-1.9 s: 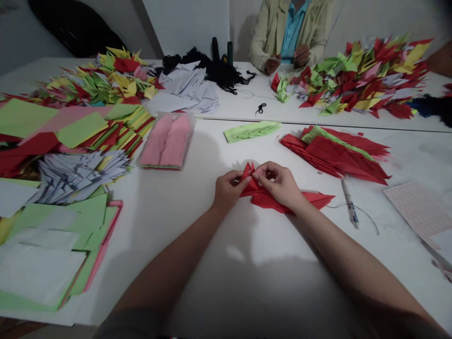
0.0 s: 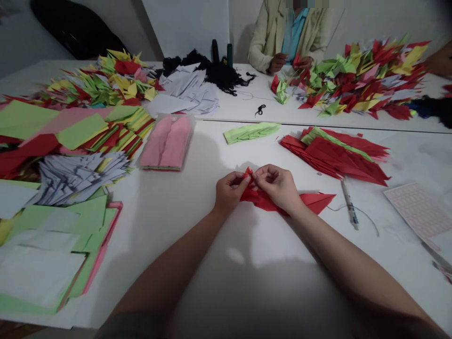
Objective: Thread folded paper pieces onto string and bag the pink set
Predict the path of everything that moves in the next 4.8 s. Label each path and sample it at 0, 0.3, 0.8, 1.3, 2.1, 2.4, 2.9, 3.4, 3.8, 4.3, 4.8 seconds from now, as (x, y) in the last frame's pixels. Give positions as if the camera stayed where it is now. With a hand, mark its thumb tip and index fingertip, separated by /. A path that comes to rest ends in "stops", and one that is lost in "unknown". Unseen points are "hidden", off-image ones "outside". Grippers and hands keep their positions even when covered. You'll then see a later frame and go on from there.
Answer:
red folded paper crane: (249, 183) (250, 182) (249, 182) (253, 191) (253, 192) (254, 193) (253, 192) (253, 193) (253, 189) (251, 190) (242, 198)
needle with black string: hidden hidden hidden hidden hidden hidden hidden hidden (252, 174) (255, 179) (237, 174)
left hand: (251, 179)/(251, 180) (251, 180)/(250, 183) (249, 180)/(250, 180) (250, 181)/(252, 180) (251, 180)/(252, 179) (251, 181)/(252, 181) (249, 181)/(250, 181) (252, 183)/(252, 185) (252, 183)/(251, 186) (251, 181)/(250, 185) (235, 169)/(235, 170)
right hand: (252, 176)/(256, 178) (252, 177)/(256, 179) (253, 177)/(254, 177) (255, 178)/(255, 176) (256, 178)/(255, 176) (257, 179)/(257, 178) (257, 178)/(254, 179) (262, 182)/(251, 175) (265, 176)/(262, 175) (260, 183)/(261, 184) (250, 194)/(250, 195)

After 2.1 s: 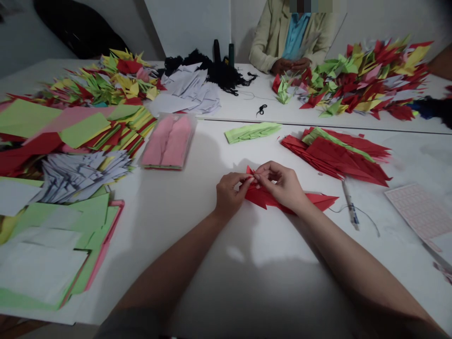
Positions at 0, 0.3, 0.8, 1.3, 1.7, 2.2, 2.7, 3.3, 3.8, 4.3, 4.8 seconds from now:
red folded paper crane: (254, 191) (255, 192) (254, 191) (254, 193) (254, 189) (252, 189) (243, 198) (240, 185) stops
needle with black string: hidden hidden hidden hidden (254, 174) (256, 179) (238, 173) (276, 184) (268, 185) stops
left hand: (252, 180)/(253, 179) (252, 180)/(253, 180) (250, 180)/(251, 181) (253, 182)/(253, 184) (253, 182)/(252, 185) (252, 180)/(251, 184) (236, 168)/(236, 170) (280, 192)/(275, 191) (268, 189)/(266, 188) stops
right hand: (257, 177)/(257, 176) (258, 179)/(258, 178) (258, 177)/(255, 178) (263, 181)/(252, 175) (266, 175)/(263, 175) (261, 183)/(262, 183) (251, 193)/(251, 195) (277, 183)/(277, 185) (270, 190)/(272, 192) stops

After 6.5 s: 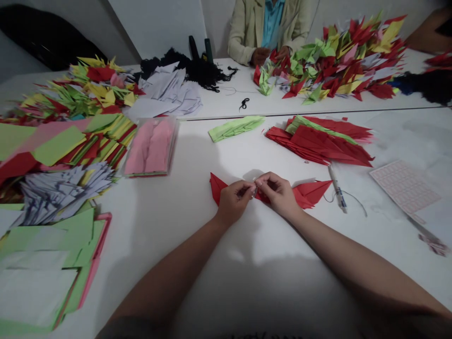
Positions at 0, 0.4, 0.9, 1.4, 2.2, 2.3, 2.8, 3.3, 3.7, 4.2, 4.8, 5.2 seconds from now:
red folded paper crane: (216, 186) (216, 186) (216, 186) (216, 186) (216, 186) (216, 186) (222, 190) (242, 193) (241, 190) (240, 184) stops
needle with black string: (254, 186) (252, 184) (249, 183) (248, 182) (255, 184) (256, 181) (254, 181) (262, 177) (259, 179) stops
left hand: (255, 189)/(256, 192) (253, 186)/(252, 187) (250, 184)/(247, 182) (250, 183)/(250, 182) (257, 190)/(255, 186) (254, 189)/(249, 180) (224, 191)/(205, 182) (240, 205)/(233, 180) (244, 201)/(235, 184) (246, 198)/(231, 185) (245, 199)/(236, 183) (246, 199)/(238, 183)
right hand: (257, 182)/(257, 186) (256, 182)/(253, 184) (254, 186)/(250, 186) (255, 185)/(253, 182) (258, 184)/(258, 186) (260, 181)/(261, 185) (264, 178)/(266, 181) (270, 171)/(274, 175) (265, 176)/(269, 180) (266, 179)/(270, 183) (272, 179)/(275, 182) (264, 183)/(267, 186)

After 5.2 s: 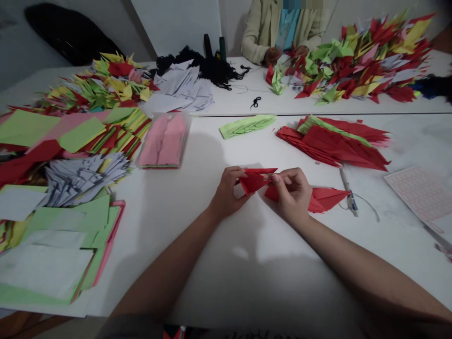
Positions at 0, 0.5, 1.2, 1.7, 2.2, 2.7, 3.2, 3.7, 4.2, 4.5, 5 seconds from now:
left hand: (255, 194)/(249, 177) (255, 194)/(250, 179) (254, 193)/(252, 178) (252, 193)/(252, 179) (251, 193)/(247, 167) (253, 195)/(246, 165) (241, 179)/(241, 173) (238, 176)/(239, 179) (234, 171)/(234, 175) (235, 171)/(237, 176) (236, 171)/(239, 177)
right hand: (275, 178)/(278, 181) (274, 177)/(278, 180) (265, 181)/(264, 185) (264, 182)/(261, 189) (266, 183)/(265, 184) (264, 185)/(264, 188) (267, 180)/(266, 185) (267, 185)/(264, 186) (263, 186)/(257, 185) (263, 189)/(257, 188) (260, 190)/(254, 190)

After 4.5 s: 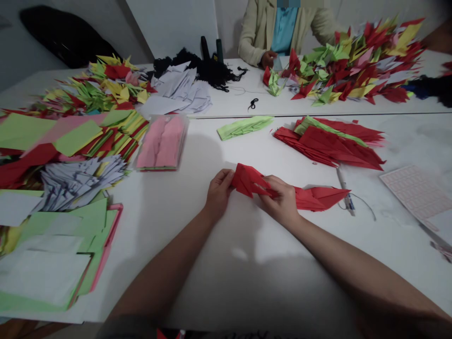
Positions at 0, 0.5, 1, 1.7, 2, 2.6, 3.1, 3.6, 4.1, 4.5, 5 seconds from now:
red folded paper crane: (249, 180) (248, 184) (252, 204) (253, 201) (253, 202) (252, 201) (250, 197) (252, 197) (253, 195) (253, 190) (247, 170)
left hand: (233, 173)/(235, 177) (234, 173)/(237, 178) (250, 185)/(247, 185) (254, 187)/(252, 196) (255, 188)/(255, 195) (253, 183)/(264, 191) (246, 178)/(255, 182) (249, 179)/(256, 184) (253, 189)/(260, 181) (248, 176)/(264, 183) (234, 171)/(243, 165)
right hand: (261, 190)/(255, 190) (258, 191)/(252, 191) (255, 183)/(254, 190) (255, 183)/(257, 186) (258, 181)/(259, 185) (259, 181)/(260, 184) (258, 181)/(259, 182) (260, 178)/(261, 181) (260, 178)/(261, 182) (259, 184)/(262, 185) (258, 183)/(259, 185)

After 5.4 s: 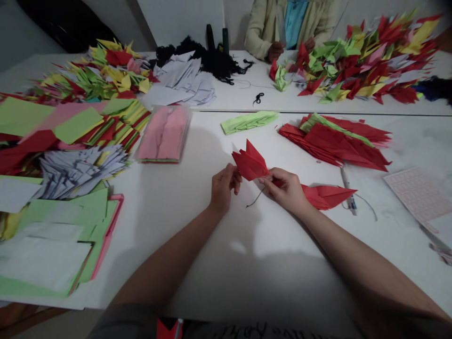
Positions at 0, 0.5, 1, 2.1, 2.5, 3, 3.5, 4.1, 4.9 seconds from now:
red folded paper crane: (251, 164) (254, 169) (256, 178) (259, 180) (257, 180) (249, 171) (248, 172) (249, 172) (256, 187)
left hand: (231, 164)/(242, 176) (251, 178)/(235, 173) (255, 182)/(246, 171) (255, 183)/(247, 180) (255, 183)/(249, 170) (246, 176)/(250, 185) (251, 178)/(246, 179) (245, 175)/(243, 176) (256, 187)/(256, 183)

